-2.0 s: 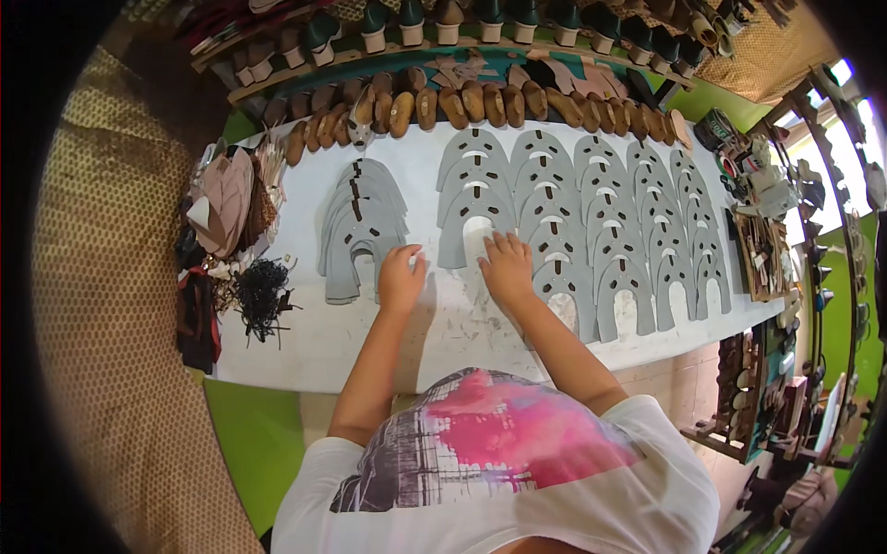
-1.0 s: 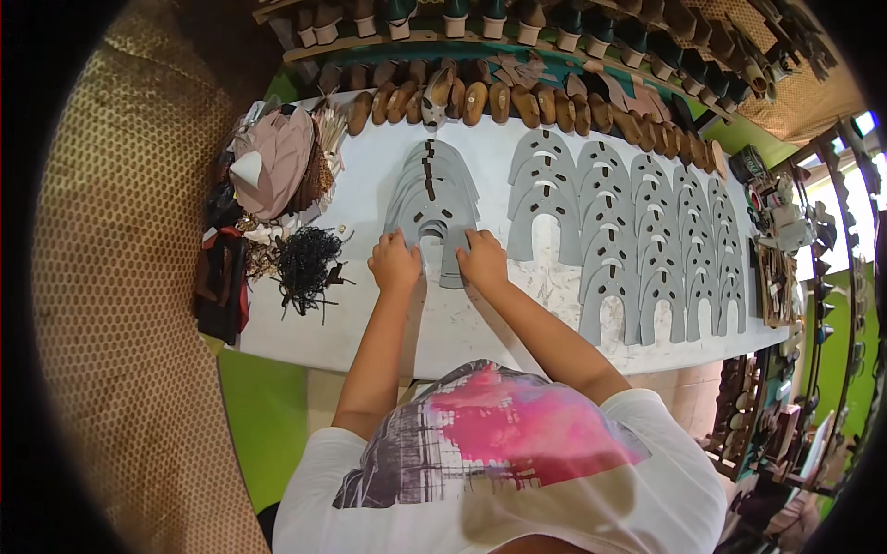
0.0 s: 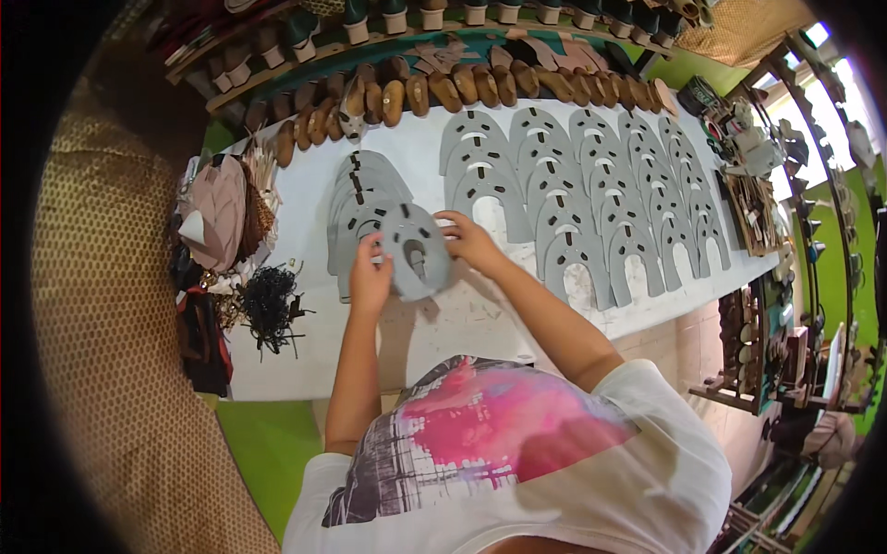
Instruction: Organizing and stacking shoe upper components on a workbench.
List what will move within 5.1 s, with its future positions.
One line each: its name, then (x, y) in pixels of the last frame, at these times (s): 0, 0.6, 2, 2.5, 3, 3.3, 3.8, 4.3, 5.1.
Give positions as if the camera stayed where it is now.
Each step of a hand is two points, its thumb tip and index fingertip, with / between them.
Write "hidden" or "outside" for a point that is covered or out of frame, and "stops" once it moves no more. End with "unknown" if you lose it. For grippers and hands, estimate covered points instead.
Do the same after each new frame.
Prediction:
grey U-shaped shoe upper: (409, 231) (492, 229) stops
grey U-shaped shoe upper: (364, 216) (364, 216) (370, 231) (423, 251) (501, 262) stops
left hand: (390, 255)/(381, 237) (460, 244)/(460, 228) (356, 246)/(345, 237) (408, 261)/(403, 243) (474, 292)/(468, 268) (468, 299)/(463, 277) (462, 300)/(453, 290) (501, 316)/(484, 279) (356, 266)/(337, 254)
right hand: (448, 242)/(439, 228) (526, 239)/(518, 222) (400, 242)/(410, 215) (464, 264)/(447, 238) (540, 283)/(531, 264) (538, 287)/(532, 271) (535, 284)/(530, 269) (502, 308)/(512, 270) (446, 274)/(447, 256)

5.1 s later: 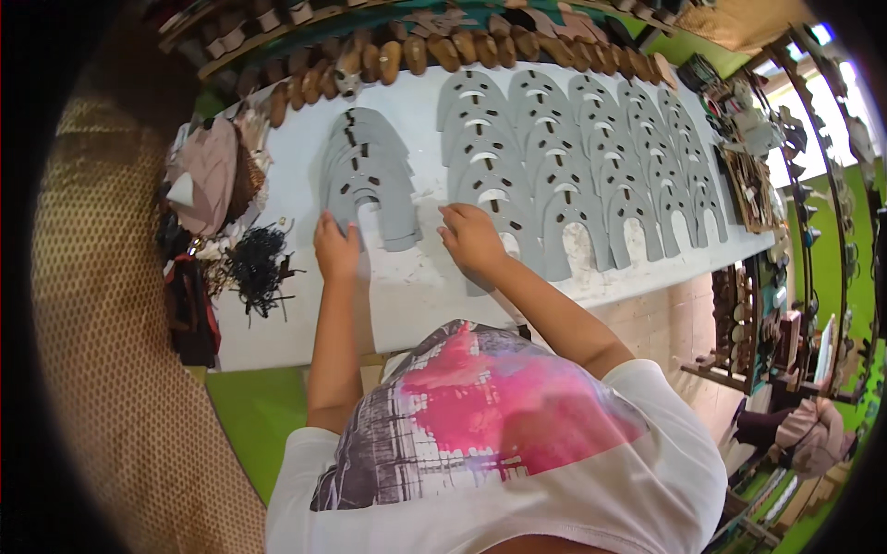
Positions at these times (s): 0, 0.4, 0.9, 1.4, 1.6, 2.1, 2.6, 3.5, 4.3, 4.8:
grey U-shaped shoe upper: (360, 184) (361, 183) (368, 188) (509, 115) (513, 88) (503, 86) stops
grey U-shaped shoe upper: hidden hidden hidden (361, 180) (361, 180) (361, 180) (361, 180) (379, 175) (511, 123) (513, 122)
left hand: (350, 223)/(330, 212) (348, 226)/(331, 213) (357, 213)/(353, 201) (471, 142)/(470, 122) (477, 109)/(475, 91) (468, 112)/(460, 101) (404, 172)/(396, 161) (369, 198)/(362, 188) (476, 149)/(463, 140) (362, 209)/(337, 201)
right hand: (443, 230)/(443, 211) (403, 217)/(410, 199) (406, 208)/(397, 181) (544, 146)/(529, 123) (541, 112)/(529, 94) (530, 114)/(526, 100) (476, 175)/(470, 169) (417, 188)/(420, 180) (547, 150)/(547, 137) (442, 203)/(435, 191)

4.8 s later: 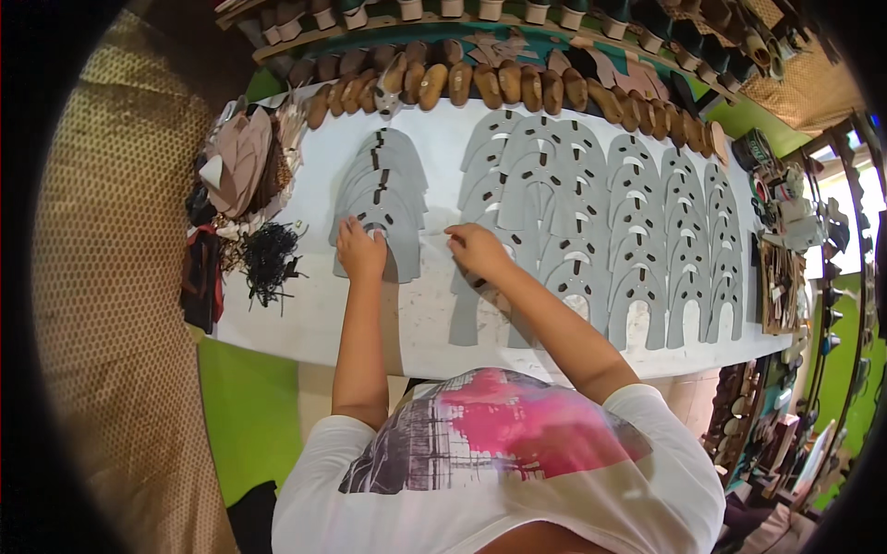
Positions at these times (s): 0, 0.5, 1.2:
left hand: (376, 231)/(354, 217) (358, 238)/(348, 227) (360, 240)/(359, 231)
right hand: (452, 245)/(449, 230) (411, 253)/(416, 228) (397, 239)/(410, 223)

